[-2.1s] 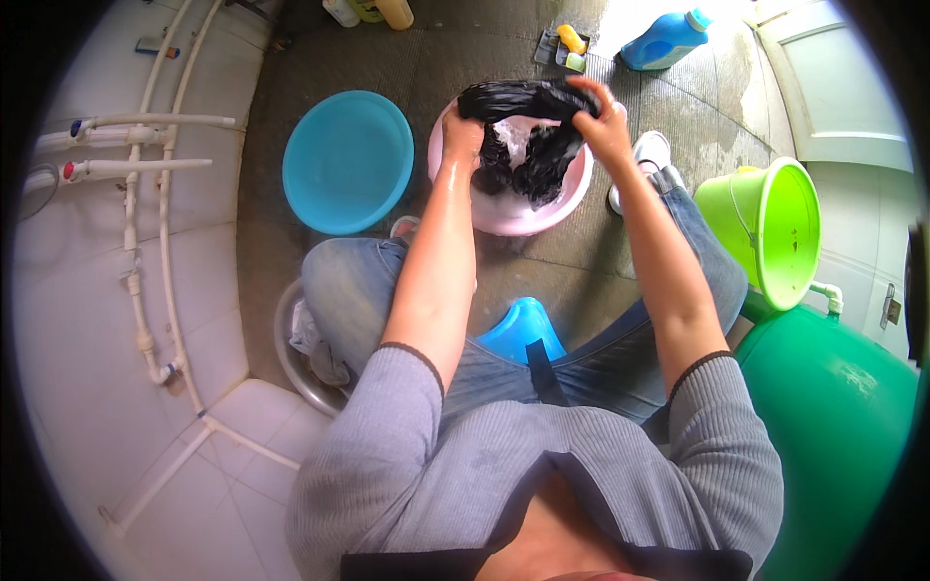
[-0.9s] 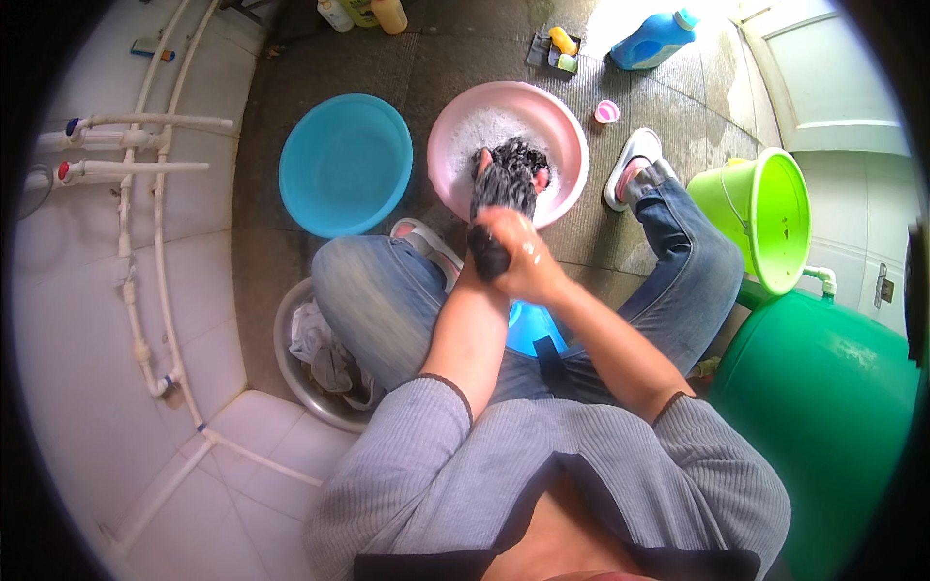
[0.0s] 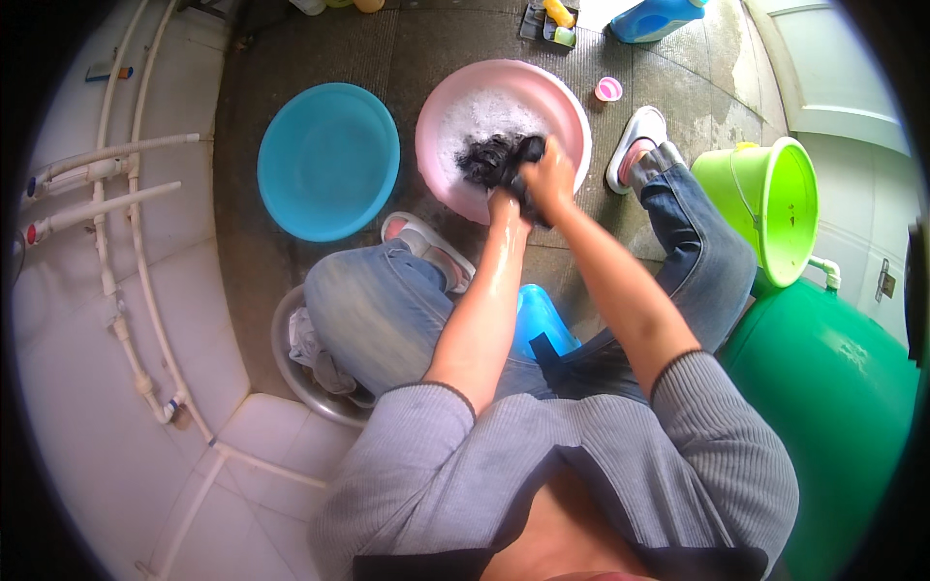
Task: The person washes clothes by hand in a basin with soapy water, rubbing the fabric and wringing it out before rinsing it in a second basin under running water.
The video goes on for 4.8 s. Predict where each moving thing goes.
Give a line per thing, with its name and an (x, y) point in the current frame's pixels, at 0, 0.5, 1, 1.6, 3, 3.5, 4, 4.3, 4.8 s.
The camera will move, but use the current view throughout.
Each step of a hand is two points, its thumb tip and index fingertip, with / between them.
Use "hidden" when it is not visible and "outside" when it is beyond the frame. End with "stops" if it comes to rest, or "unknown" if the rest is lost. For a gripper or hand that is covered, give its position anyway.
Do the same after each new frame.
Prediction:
black garment: (503, 164) (522, 213) (576, 144) (541, 162) (525, 161) (528, 138) (511, 156) (510, 176) (521, 157)
left hand: (511, 168)/(523, 162) (481, 159)/(532, 145) (532, 153)/(549, 143) (503, 186)/(528, 176) (489, 191)/(518, 172) (575, 205)/(509, 143) (544, 195)/(481, 147) (510, 176)/(517, 154) (464, 179)/(525, 143)
right hand: (528, 158)/(547, 148) (563, 283)/(550, 256) (669, 92)/(659, 92) (573, 123)/(544, 116) (581, 115)/(533, 101) (506, 83)/(490, 87) (490, 121)/(508, 119) (484, 96)/(478, 121) (567, 71)/(496, 80)

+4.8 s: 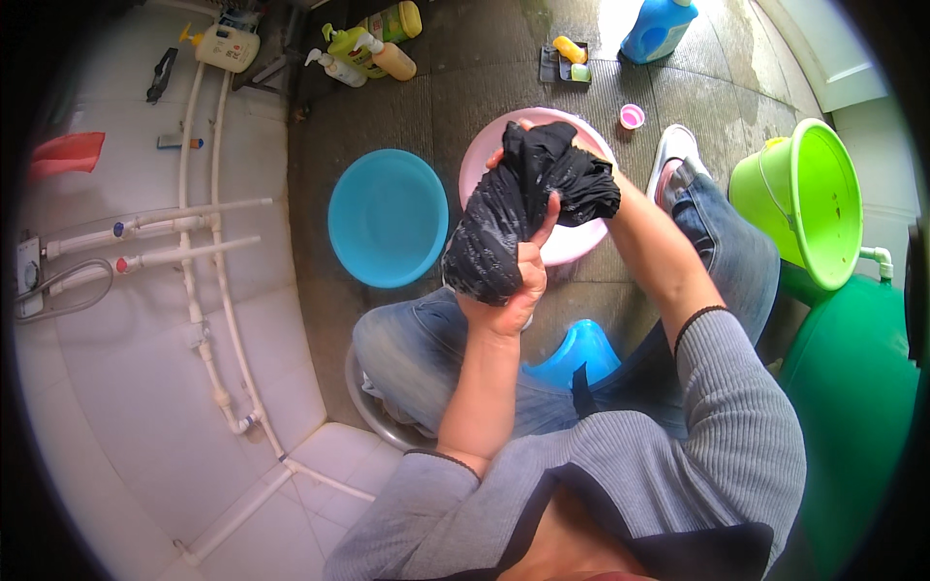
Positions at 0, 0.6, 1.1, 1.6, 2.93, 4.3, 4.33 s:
black garment: (520, 203) (523, 198) (540, 194) (539, 197) (349, 185) (334, 180) (335, 177)
pink plastic basin: (538, 186) (538, 186) (538, 186) (538, 186) (544, 190) (634, 269) (633, 269)
left hand: (467, 230)/(518, 191) (460, 228)/(499, 198) (547, 233)/(538, 194) (568, 205)/(538, 187) (302, 196)/(313, 192) (277, 209)/(288, 196) (276, 208)/(288, 195)
right hand: (552, 117)/(497, 137) (579, 136)/(539, 127) (519, 130)/(497, 132) (510, 154)/(526, 150) (464, 187)/(462, 161) (566, 279)/(567, 257) (562, 272)/(564, 251)

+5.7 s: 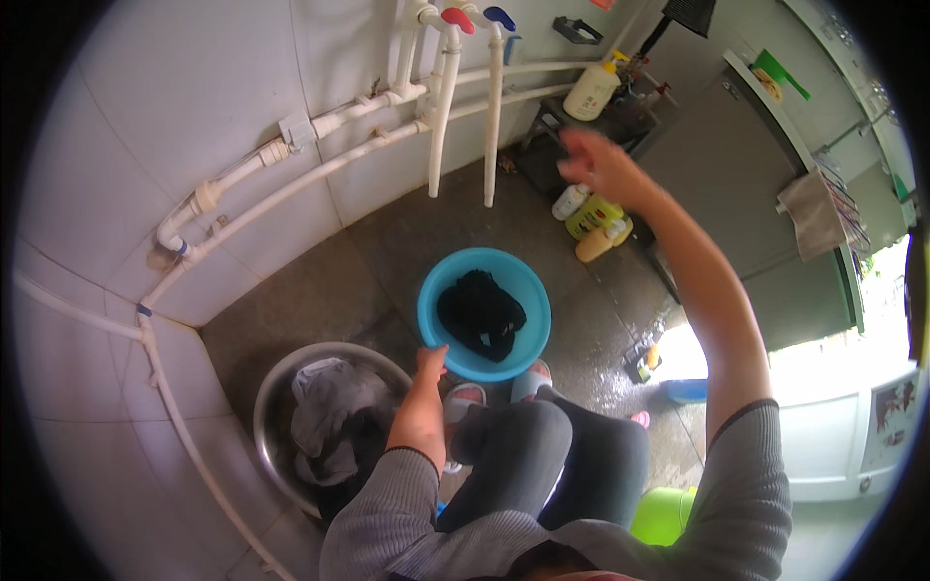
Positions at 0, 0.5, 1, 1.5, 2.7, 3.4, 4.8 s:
black garment: (481, 312) (481, 312) (481, 312) (444, 285) (452, 307) stops
turquoise plastic basin: (484, 315) (456, 267) (454, 264) (458, 284) stops
left hand: (446, 343)/(442, 348) (423, 306)/(421, 312) (423, 308)/(415, 307) (428, 314)/(402, 299) (456, 305)/(436, 282) (453, 299)/(435, 278) (462, 329)/(456, 296)
right hand: (570, 170)/(573, 138) (509, 22)/(515, 28) unknown

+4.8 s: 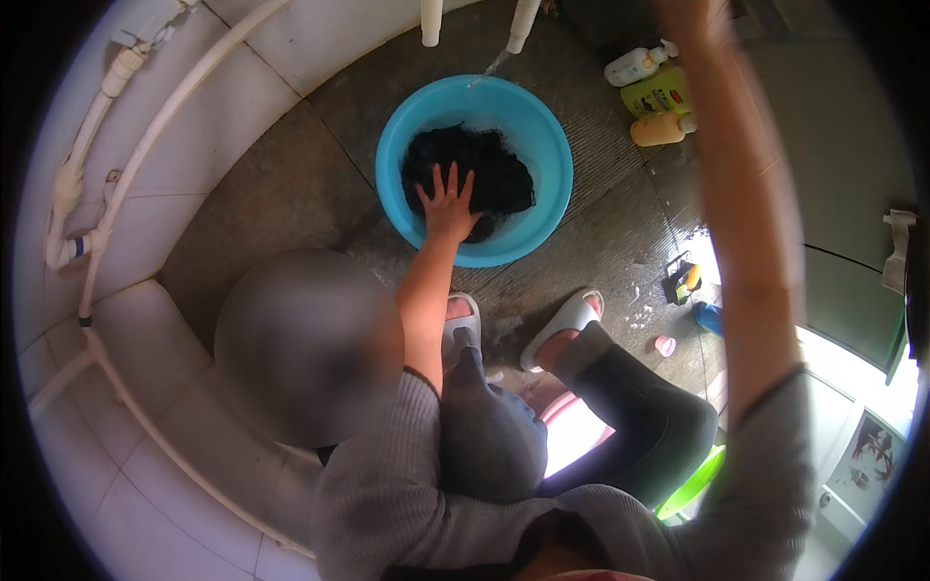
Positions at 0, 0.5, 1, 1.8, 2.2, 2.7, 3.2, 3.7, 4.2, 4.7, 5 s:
black garment: (468, 174) (497, 213) (542, 262) (539, 279) (583, 279) (546, 291) (575, 270) (547, 291) (565, 273) (544, 290) (562, 269)
turquoise plastic basin: (474, 170) (506, 206) (561, 262) (594, 276) stops
left hand: (482, 216)/(476, 173) (500, 265)/(505, 225) (521, 299)/(544, 270) (550, 257)/(553, 235) (593, 258)/(582, 244) (548, 275)/(550, 255) (586, 253)/(573, 252) (556, 261)/(547, 250) (569, 250)/(553, 248) (544, 264)/(543, 241) (577, 225)/(565, 214)
right hand: outside (522, 228)/(538, 216) (561, 276)/(577, 275) (547, 280)/(564, 267) (609, 244)/(598, 249) (551, 285)/(563, 271) (594, 240)/(594, 243) (558, 272)/(564, 264) (590, 250)/(601, 242) (550, 277)/(566, 257) (587, 236)/(583, 231)

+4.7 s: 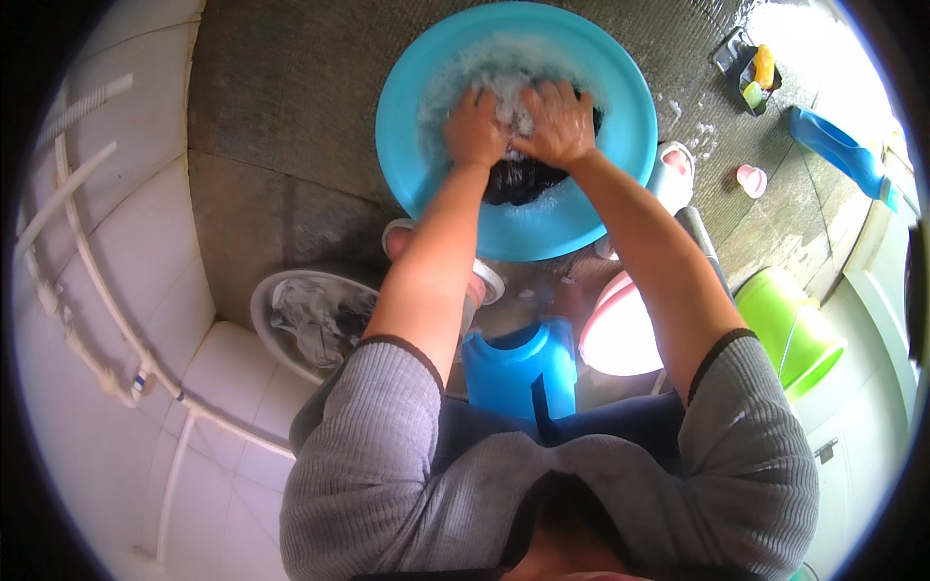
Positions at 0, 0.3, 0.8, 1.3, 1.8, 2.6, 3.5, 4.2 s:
black garment: (520, 153) (522, 119) (513, 134) (527, 106) (508, 128) (515, 116) (506, 106) (557, 485)
left hand: (509, 118)/(494, 90) (508, 51)/(486, 46) (515, 127)/(487, 103) (505, 46)/(477, 51) (509, 116)/(481, 100) (495, 121)/(452, 113) (520, 84)/(478, 59) unknown
right hand: (512, 136)/(527, 97) (520, 61)/(529, 52) (517, 132)/(524, 105) (521, 32)/(532, 38) (505, 152)/(516, 108) (518, 146)/(529, 97) (541, 91)/(547, 80) (489, 413)/outside

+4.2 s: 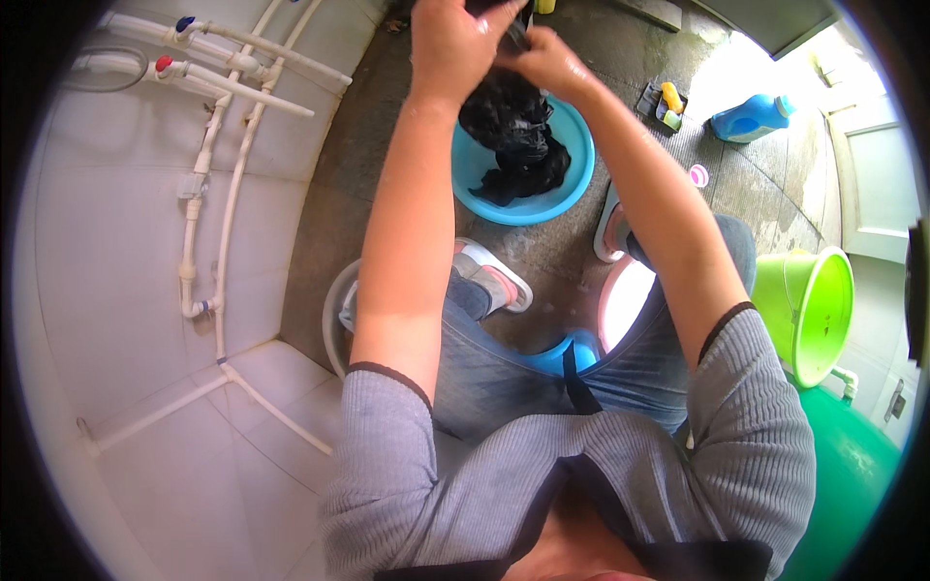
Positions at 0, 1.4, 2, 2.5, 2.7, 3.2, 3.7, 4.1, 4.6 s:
black garment: (509, 116) (493, 63) (540, 129) (495, 122) (519, 149) (509, 184) (486, 151) (502, 159) (518, 156)
right hand: (482, 61)/(488, 54) (489, 88)/(492, 80) (555, 80)/(551, 49) (481, 78)/(469, 44) (559, 106)/(563, 93) (535, 164)/(531, 155) (509, 152)/(507, 133) (508, 165)/(516, 150) (529, 152)/(536, 146)

